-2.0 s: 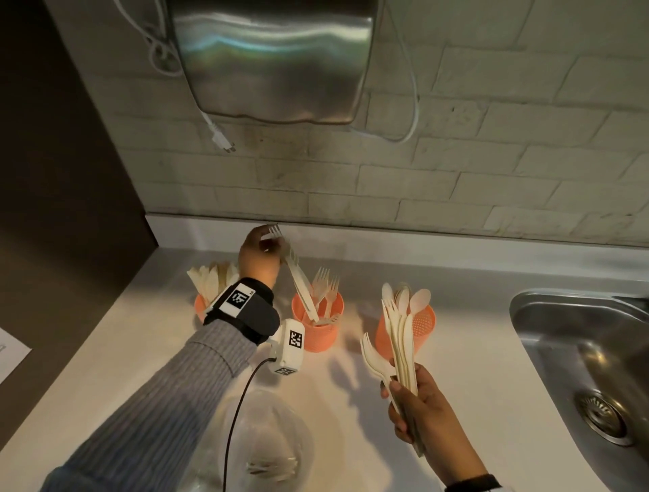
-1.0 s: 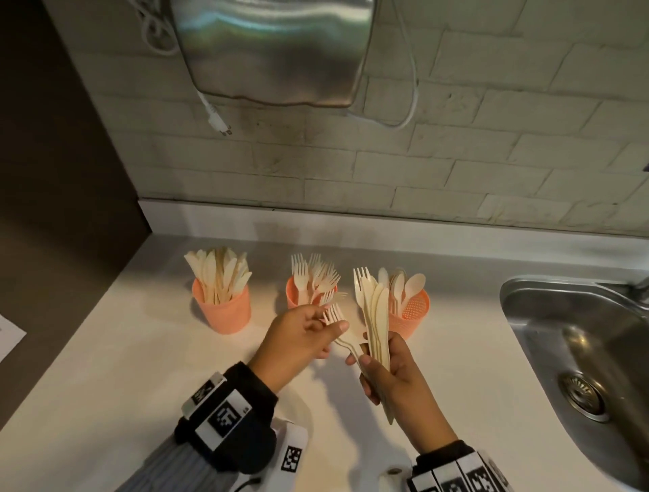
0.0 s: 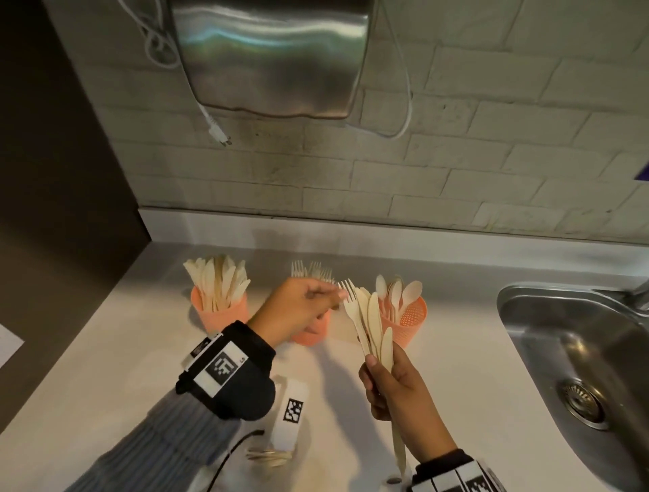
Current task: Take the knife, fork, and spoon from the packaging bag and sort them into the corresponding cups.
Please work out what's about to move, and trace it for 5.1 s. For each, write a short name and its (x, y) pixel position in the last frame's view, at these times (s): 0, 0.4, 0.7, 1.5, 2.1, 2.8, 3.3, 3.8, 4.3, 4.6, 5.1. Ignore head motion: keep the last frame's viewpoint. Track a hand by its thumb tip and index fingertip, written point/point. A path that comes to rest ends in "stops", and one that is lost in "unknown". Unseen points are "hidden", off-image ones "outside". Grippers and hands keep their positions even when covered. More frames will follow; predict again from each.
clear plastic packaging bag: (269, 446) (269, 446) (269, 446) (233, 455) (247, 448) (235, 459) (233, 460) (228, 458) (235, 453) (234, 453) (239, 440)
bunch of cream knives and forks: (379, 350) (364, 348) (367, 349) (215, 262) hidden hidden hidden hidden hidden hidden hidden
cream plastic fork: (358, 325) (254, 261) (290, 280) hidden hidden hidden hidden hidden hidden hidden hidden
bunch of cream cutlery, mostly forks: hidden hidden hidden hidden hidden hidden hidden hidden (289, 445) (278, 438) (335, 399)
left hand: (345, 293)/(345, 297) (230, 243)/(235, 247) (282, 268)/(280, 265) (236, 463)/(234, 451) (251, 444)/(260, 418) (222, 478)/(240, 412) (228, 474)/(241, 403) (232, 459)/(243, 388) (239, 453)/(250, 391) (233, 452)/(247, 390) (237, 441)/(254, 388)
right hand: (368, 355)/(361, 349) (352, 350)/(339, 345) (365, 349)/(348, 344) (210, 272)/(203, 279) (270, 391)/(268, 388) (247, 473)/(261, 449) (240, 469)/(254, 461) (248, 457)/(262, 454) (259, 458)/(280, 454) (267, 460)/(272, 453) (329, 424)/(329, 423)

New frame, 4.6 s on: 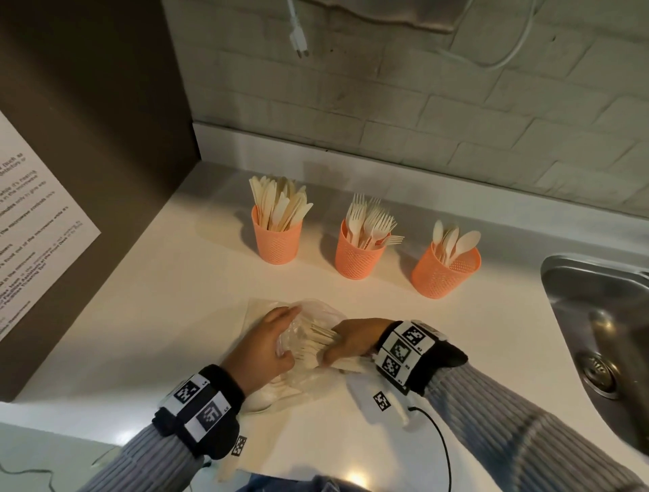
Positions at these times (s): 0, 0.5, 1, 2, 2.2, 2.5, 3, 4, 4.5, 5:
clear plastic packaging bag: (296, 353) (302, 342) (310, 342) stops
bunch of cream cutlery, mostly forks: (330, 350) (402, 319) (406, 292) (456, 283) (454, 276) (429, 275) (413, 274) (553, 295) (462, 276) (414, 252)
cream plastic fork: hidden (386, 330) (381, 300) (365, 221) hidden hidden hidden hidden hidden hidden
small stack of cream spoons: hidden hidden hidden (418, 288) (409, 282) (385, 286) (376, 294) (447, 253) stops
left hand: (291, 353)/(303, 305) (294, 346)/(315, 303) (386, 292)/(390, 290) (364, 221)/(338, 187) (403, 254)/(400, 232) (396, 273)/(391, 260) (382, 274)/(376, 261) (468, 241)/(461, 200) (413, 321)/(412, 308) unknown
right hand: (320, 365)/(323, 361) (394, 339)/(395, 338) (384, 310)/(385, 308) (436, 283)/(422, 287) (429, 283)/(413, 280) (401, 283)/(388, 293) (389, 283)/(362, 295) (559, 305)/(521, 302) (477, 303)/(476, 288) unknown

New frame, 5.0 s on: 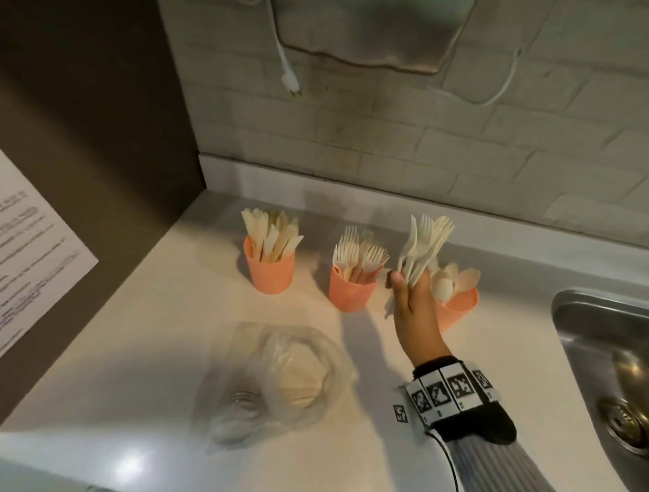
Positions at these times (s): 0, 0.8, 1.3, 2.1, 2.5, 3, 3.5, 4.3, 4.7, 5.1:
clear plastic packaging bag: (281, 383) (281, 383) (279, 378) (292, 369) (296, 378) (290, 372) (292, 379) (294, 388) stops
bunch of cream cutlery, mostly forks: (407, 288) (364, 259) hidden hidden hidden hidden hidden hidden hidden hidden

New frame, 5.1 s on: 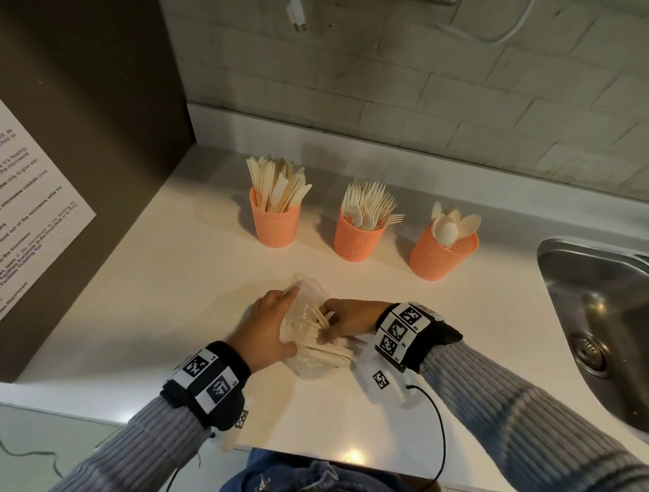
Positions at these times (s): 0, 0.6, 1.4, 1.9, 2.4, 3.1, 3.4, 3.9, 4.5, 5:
clear plastic packaging bag: (312, 330) (316, 329) (319, 330) (312, 323) (324, 320) stops
bunch of cream cutlery, mostly spoons: (327, 325) (329, 324) (349, 323) (388, 304) (413, 288) (503, 296) (529, 307) (493, 276) (485, 288) (512, 306)
cream plastic spoon: hidden hidden hidden (355, 348) (355, 348) (464, 210) (486, 215) hidden hidden hidden
cream plastic spoon: hidden hidden hidden (382, 299) (415, 281) (510, 288) (531, 296) (492, 267) (465, 274) (499, 231)
cream plastic knife: hidden hidden hidden (379, 278) (425, 263) (534, 278) (558, 282) (509, 258) (487, 246) (533, 269)
left hand: (300, 345)/(298, 283) (314, 336)/(298, 282) (311, 345)/(297, 284) (315, 342)/(303, 285) (338, 318)/(335, 304) (454, 176)/(464, 166) (485, 188)/(492, 179) (523, 271)/(488, 237) (467, 260)/(469, 239) (496, 213)/(497, 199)
right hand: (316, 343)/(316, 325) (320, 343)/(316, 330) (342, 338)/(358, 334) (389, 313)/(392, 316) (413, 293)/(409, 300) (498, 297)/(499, 300) (524, 307)/(520, 309) (478, 291)/(490, 287) (492, 272)/(468, 279) (522, 285)/(505, 302)

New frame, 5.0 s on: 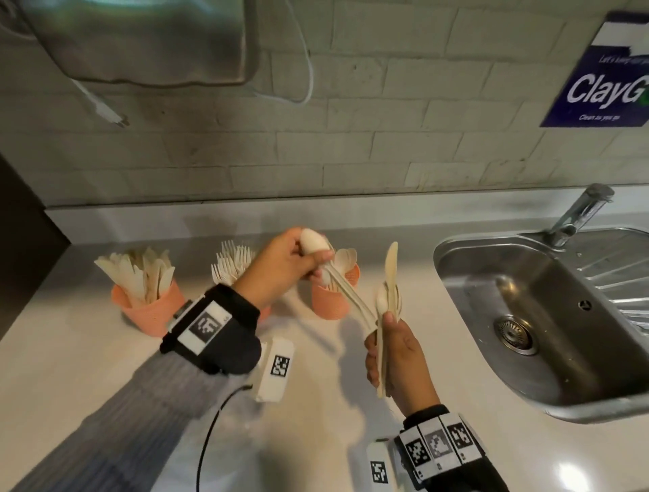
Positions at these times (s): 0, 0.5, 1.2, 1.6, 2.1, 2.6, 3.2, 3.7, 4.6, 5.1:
clear plastic packaging bag: (192, 418) (192, 418) (192, 418) (192, 418) (192, 418) (186, 419) (191, 404) (179, 408) (210, 398) (217, 398)
bunch of cream cutlery, mostly spoons: (385, 335) (397, 324) (225, 343) (252, 325) (347, 246) (339, 278) stops
cream plastic knife: (390, 294) (394, 283) (93, 259) hidden hidden hidden hidden hidden hidden hidden
left hand: (329, 256)/(327, 243) (342, 251)/(335, 218) (68, 251)/(71, 252) (114, 294)/(79, 269) (196, 423)/(193, 412) (190, 426)/(189, 420) (177, 441)/(188, 396) (187, 457)/(182, 391) (201, 404)/(220, 360) (192, 398)/(207, 357)
right hand: (386, 313)/(376, 334) (393, 308)/(385, 325) (212, 341)/(216, 351) (242, 326)/(231, 328) (339, 254)/(339, 251) (280, 353)/(280, 341) (263, 385)/(249, 374) (203, 411)/(197, 394) (269, 386)/(228, 368) (261, 382)/(251, 374)

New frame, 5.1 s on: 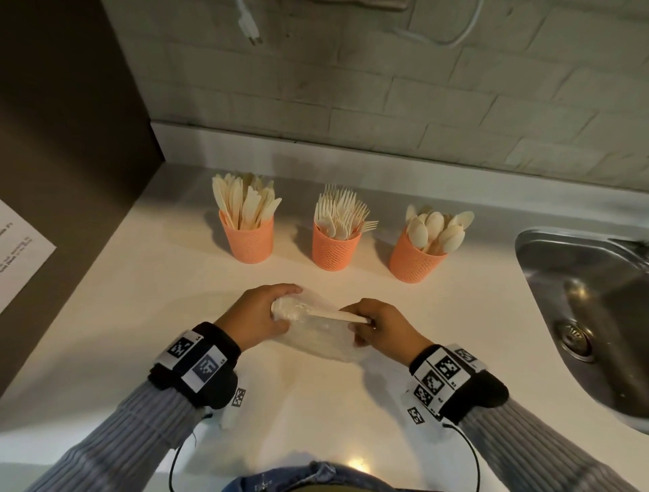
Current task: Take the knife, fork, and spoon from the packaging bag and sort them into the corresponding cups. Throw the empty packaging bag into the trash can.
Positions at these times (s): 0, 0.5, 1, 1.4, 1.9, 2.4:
clear plastic packaging bag: (319, 327) (300, 313) (320, 319) (325, 327) (415, 399) outside
cream plastic spoon: (327, 314) (382, 288) (469, 251) (445, 232) hidden hidden
left hand: (287, 322)/(303, 289) (270, 322)/(279, 287) (292, 336)/(298, 303) (294, 342)/(301, 310) (372, 382)/(400, 371) outside
right hand: (351, 323)/(340, 313) (399, 305)/(400, 313) (434, 267)/(434, 267) (429, 244)/(427, 257) (531, 433)/(532, 482) outside

